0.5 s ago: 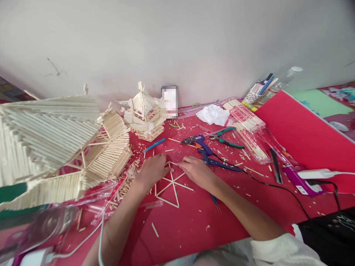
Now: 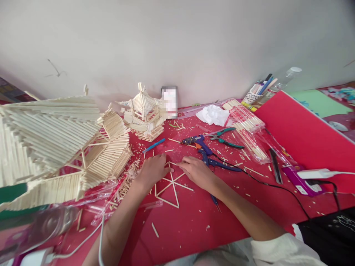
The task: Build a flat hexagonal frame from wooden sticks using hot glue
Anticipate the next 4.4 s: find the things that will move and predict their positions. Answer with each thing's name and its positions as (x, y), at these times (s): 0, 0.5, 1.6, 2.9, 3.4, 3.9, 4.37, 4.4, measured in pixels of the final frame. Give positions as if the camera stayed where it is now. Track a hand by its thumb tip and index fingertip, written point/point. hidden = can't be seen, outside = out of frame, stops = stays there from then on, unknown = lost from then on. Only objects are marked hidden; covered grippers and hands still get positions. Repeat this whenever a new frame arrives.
left hand: (172, 168)/(165, 163) (171, 168)/(165, 162) (165, 164)/(179, 160) (158, 159)/(169, 160) (162, 161)/(168, 162) (164, 163)/(170, 161) (164, 172)/(178, 166) (164, 173)/(178, 166)
right hand: (182, 166)/(176, 168) (181, 166)/(176, 165) (185, 182)/(177, 184) (178, 180)/(169, 179) (178, 181)/(170, 180) (184, 169)/(174, 169) (199, 149)/(193, 149) (196, 152)/(190, 152)

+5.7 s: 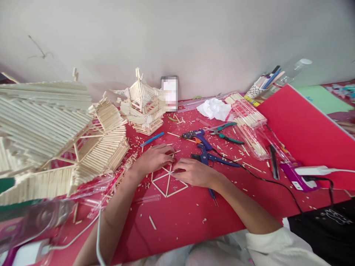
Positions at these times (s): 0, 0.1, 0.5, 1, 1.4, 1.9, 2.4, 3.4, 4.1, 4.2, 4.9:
left hand: (172, 162)/(174, 162) (171, 162)/(174, 162) (171, 163)/(174, 161) (170, 163)/(174, 162) (170, 164)/(175, 161) (159, 148)/(170, 147) (162, 162)/(171, 157) (162, 163)/(170, 158) (162, 164)/(170, 159) (162, 164)/(170, 158) (163, 165)/(172, 156)
right hand: (176, 177)/(173, 177) (176, 177)/(173, 177) (176, 177)/(173, 178) (176, 177)/(175, 180) (176, 178)/(174, 180) (176, 178)/(174, 177) (177, 170)/(170, 165) stops

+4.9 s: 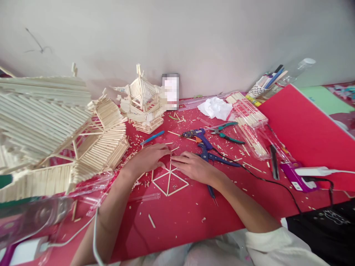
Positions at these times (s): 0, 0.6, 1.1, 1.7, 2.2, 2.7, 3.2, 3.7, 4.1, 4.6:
left hand: (163, 163)/(172, 155) (164, 163)/(173, 155) (154, 151)/(166, 151) (161, 155)/(172, 152) (169, 159)/(175, 154) (170, 159)/(173, 153) stops
right hand: (178, 168)/(170, 166) (180, 168)/(170, 167) (177, 171)/(170, 168) (174, 179)/(170, 172) (174, 178)/(175, 173) (174, 179)/(175, 173) (173, 179)/(174, 173) (200, 162)/(211, 167) (203, 167)/(209, 167) (201, 137)/(207, 140)

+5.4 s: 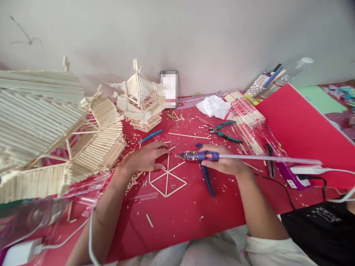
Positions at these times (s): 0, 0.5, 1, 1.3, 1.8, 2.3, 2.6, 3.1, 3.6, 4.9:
blue hot glue gun: (204, 157) (191, 163) (191, 163) (191, 163) (191, 162) (192, 160) (197, 157) (209, 133) stops
left hand: (167, 168)/(173, 153) (166, 170)/(173, 153) (166, 170)/(172, 154) (166, 170)/(172, 154) (166, 170)/(172, 153) (166, 170)/(172, 153) (167, 168)/(173, 151) (157, 155)/(173, 152) (160, 156)/(172, 155) (163, 167)/(172, 155)
right hand: (199, 161)/(200, 156) (187, 169)/(192, 170) (186, 169)/(192, 170) (186, 169)/(193, 169) (186, 167)/(191, 167) (190, 168)/(190, 166) (200, 165)/(195, 159) (210, 142)/(210, 142) (210, 139)/(212, 137) (175, 179)/(167, 167)

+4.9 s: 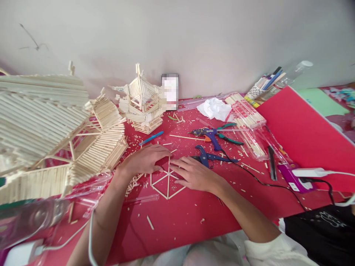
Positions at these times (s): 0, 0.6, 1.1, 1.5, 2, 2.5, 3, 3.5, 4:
right hand: (175, 181)/(168, 168) (175, 182)/(168, 169) (175, 181)/(167, 168) (174, 181)/(168, 169) (175, 180)/(169, 171) (175, 180)/(169, 171) (172, 159)/(166, 153) (144, 142)/(144, 142) (176, 136)/(176, 133)

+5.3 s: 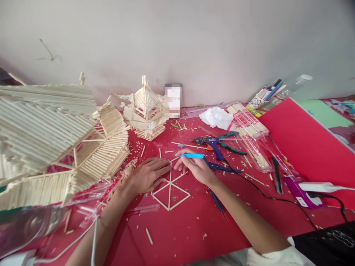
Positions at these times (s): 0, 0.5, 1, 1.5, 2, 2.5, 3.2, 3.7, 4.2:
light blue pen: (192, 156) (185, 162) (184, 162) (184, 162) (189, 161) (189, 142) (181, 155) (189, 158) (186, 165)
small translucent blue pen cap: (181, 146) (181, 146) (181, 146) (181, 146) (181, 146) (177, 153) (170, 165) (159, 161) (162, 162)
left hand: (164, 179)/(173, 168) (165, 179)/(172, 169) (165, 179)/(172, 169) (165, 179)/(172, 169) (165, 179)/(172, 169) (165, 178)/(172, 168) (166, 173)/(170, 162) (159, 162)/(160, 161) (161, 164)/(161, 162)
right hand: (179, 158)/(174, 158) (176, 162)/(176, 163) (175, 162)/(176, 164) (175, 163)/(177, 164) (180, 159)/(178, 159) (185, 147)/(180, 147) (172, 164)/(174, 164) (190, 159)/(181, 156) (186, 165)/(183, 164)

